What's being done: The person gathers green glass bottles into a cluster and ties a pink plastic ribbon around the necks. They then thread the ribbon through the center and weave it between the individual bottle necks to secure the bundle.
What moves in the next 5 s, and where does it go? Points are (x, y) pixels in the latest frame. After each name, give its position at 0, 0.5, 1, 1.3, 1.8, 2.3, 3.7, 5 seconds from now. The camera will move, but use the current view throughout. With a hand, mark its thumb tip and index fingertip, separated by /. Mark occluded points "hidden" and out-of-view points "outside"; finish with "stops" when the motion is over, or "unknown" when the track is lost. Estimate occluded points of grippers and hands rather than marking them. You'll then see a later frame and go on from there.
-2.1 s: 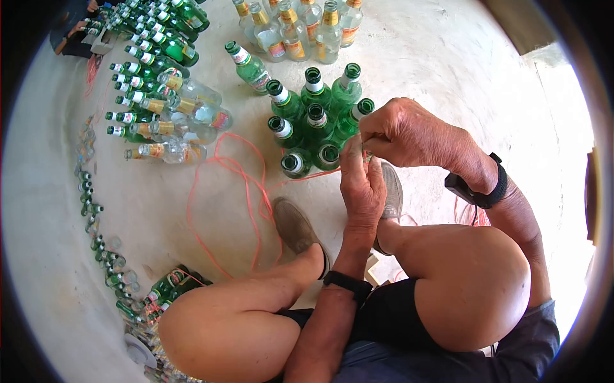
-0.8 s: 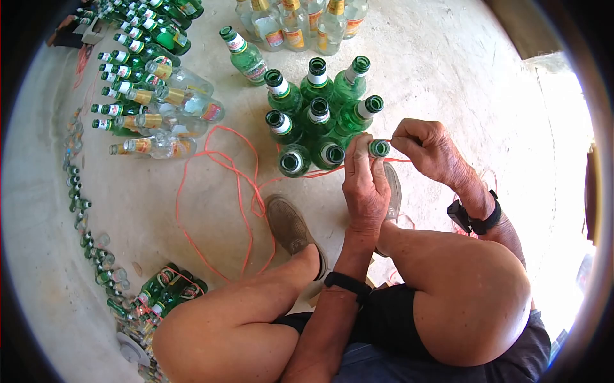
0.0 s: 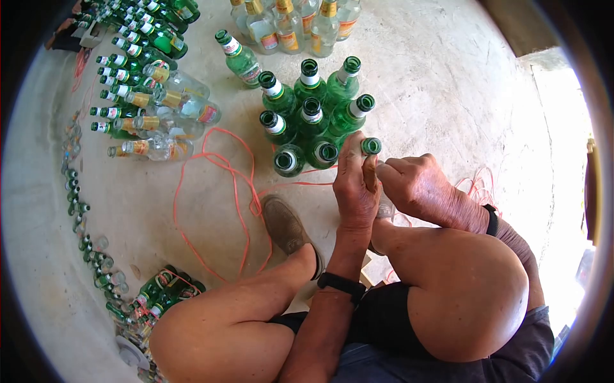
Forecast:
pink plastic ribbon: (317, 184) (316, 183) (315, 183) (317, 181) (317, 184) (315, 191) (370, 209) (348, 181)
left hand: (371, 152)/(360, 135) (376, 162)/(364, 147) (373, 154)/(360, 139) (371, 152)/(360, 134) (370, 152)/(360, 135) (371, 153)/(358, 137) (347, 176)/(351, 189) (331, 187)/(336, 181)
right hand: (390, 183)/(389, 177) (368, 173)/(371, 169) (363, 141)/(367, 138) (360, 134)/(370, 129) (373, 132)/(382, 131) (384, 157)/(387, 159) (391, 214)/(399, 218) (369, 179)/(364, 173)

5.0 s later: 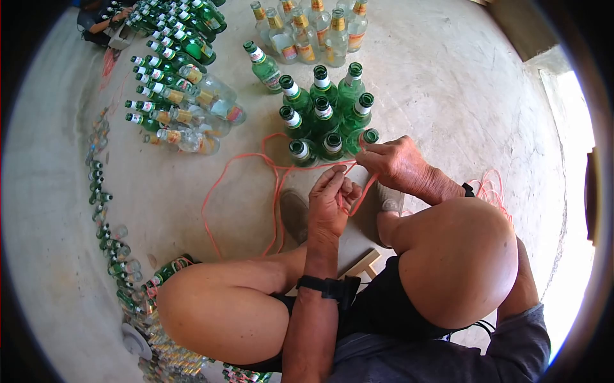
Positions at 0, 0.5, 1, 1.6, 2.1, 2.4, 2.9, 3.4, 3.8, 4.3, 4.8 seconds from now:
pink plastic ribbon: (353, 167) (351, 177) (350, 173) (346, 171) (345, 173) (350, 179) (356, 164) (386, 173) (368, 168) (369, 171) (356, 163)
left hand: (338, 173)/(343, 168) (339, 173)/(345, 163) (341, 183)/(344, 162) (340, 177)/(345, 164) (337, 173)/(345, 166) (336, 177)/(346, 172) (359, 183)/(366, 181) (373, 182)/(376, 174) (352, 175)/(355, 173) (355, 172)/(358, 171) (325, 165)/(326, 161)
right hand: (371, 165)/(366, 159) (366, 166)/(369, 162) (364, 163)/(368, 160) (362, 164)/(365, 160) (361, 165)/(365, 161) (364, 173)/(356, 157) (371, 161)/(376, 165) (383, 133)/(386, 136) (408, 150)/(410, 148) (408, 138)/(408, 134) (426, 167)/(422, 157)

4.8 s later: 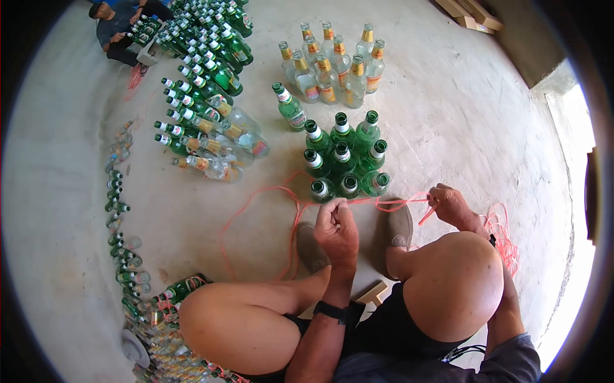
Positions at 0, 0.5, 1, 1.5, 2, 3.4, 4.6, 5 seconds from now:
pink plastic ribbon: (369, 200) (289, 189) stops
green glass bottle: (291, 108) (291, 108) (291, 108) (289, 101) (332, 66) (392, 122) (363, 144) (359, 142)
green glass bottle: (373, 157) (373, 157) (373, 157) (373, 157) (373, 157) (373, 157) (373, 157) (388, 156)
left hand: (342, 204)/(343, 201) (316, 184)/(304, 177) (326, 178)/(312, 171) (326, 176)/(318, 170) (330, 175)/(319, 162) (348, 156)/(339, 141) (377, 152)/(357, 122) (377, 151)/(359, 120)
right hand: (433, 205)/(429, 195) (439, 173)/(435, 165) (283, 101)/(275, 85) (282, 89)/(285, 80) (340, 40)/(361, 34) (417, 115)/(429, 104) (404, 148)/(408, 122) (389, 157)/(390, 144)

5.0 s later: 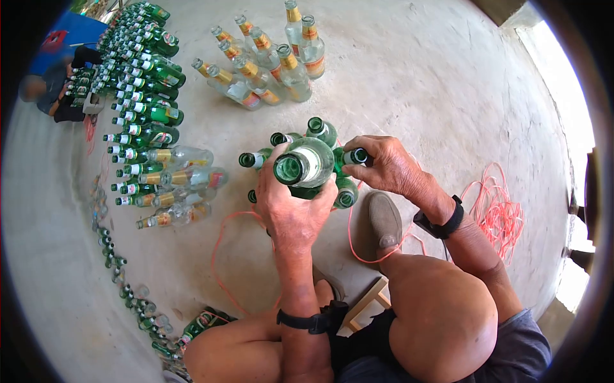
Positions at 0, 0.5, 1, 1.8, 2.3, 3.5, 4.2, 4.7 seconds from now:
green glass bottle: (307, 163) (303, 165) (308, 165) (307, 166) (313, 168) (322, 172) (313, 177) (320, 173)
left hand: (328, 176)/(294, 146) (328, 175)/(294, 145) (329, 175)/(297, 146) (331, 175)/(301, 146) (333, 180)/(306, 149) (332, 184)/(303, 155) (258, 185)/(233, 177) (269, 196)/(254, 185)
right hand: (349, 170)/(347, 151) (351, 167)/(351, 152) (351, 168)/(352, 152) (352, 164)/(352, 149) (357, 161)/(354, 148) (321, 190)/(306, 142) (300, 196)/(304, 167) (306, 197)/(312, 166)

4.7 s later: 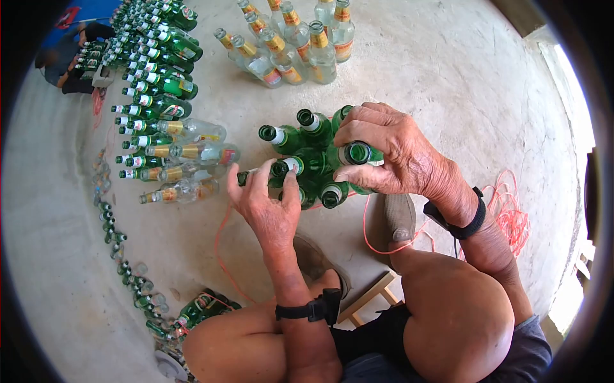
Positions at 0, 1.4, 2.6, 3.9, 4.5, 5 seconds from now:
green glass bottle: (351, 155) (336, 160) hidden (342, 155) stops
green glass bottle: (292, 167) (304, 164) hidden (307, 162) stops
left hand: (290, 176)/(274, 163) (298, 173)/(286, 162) (359, 135)/(357, 124) (232, 170)/(244, 154) (241, 180)/(264, 161) (283, 214)/(292, 210)
right hand: (340, 179)/(348, 146) (329, 171)/(338, 142) (367, 125)/(359, 102) (397, 96)/(363, 100) (394, 130)/(385, 132) (369, 230)/(366, 234)

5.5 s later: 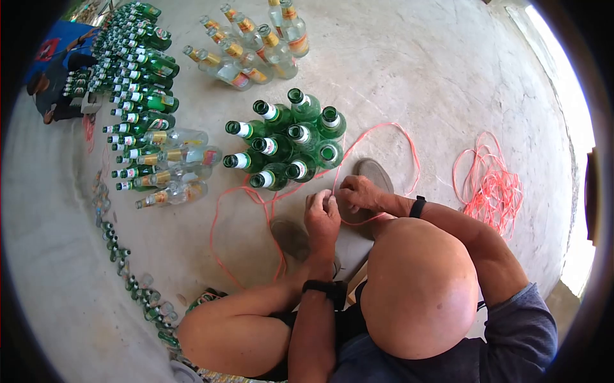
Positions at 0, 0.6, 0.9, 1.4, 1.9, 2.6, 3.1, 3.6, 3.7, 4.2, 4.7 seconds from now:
pink plastic ribbon: (336, 182) (339, 172) (337, 169) (337, 168) (337, 170) (334, 174) (328, 183) (265, 204) (262, 203) (258, 203) (260, 198)
left hand: (333, 198)/(328, 192) (327, 169)/(332, 172) (329, 167)/(333, 168) (328, 169)/(331, 168) (320, 170)/(328, 169) (349, 181)/(343, 174) (350, 179)/(315, 158) (338, 156)/(324, 138) stops
right hand: (339, 192)/(341, 196) (345, 148)/(343, 156) (344, 148)/(341, 152) (346, 140)/(344, 143) (347, 131)/(346, 137) (363, 192)/(366, 199) (361, 180)/(367, 178) (340, 164)/(345, 163) (338, 159)/(337, 158) (323, 151)/(329, 147) (327, 138)/(337, 136)

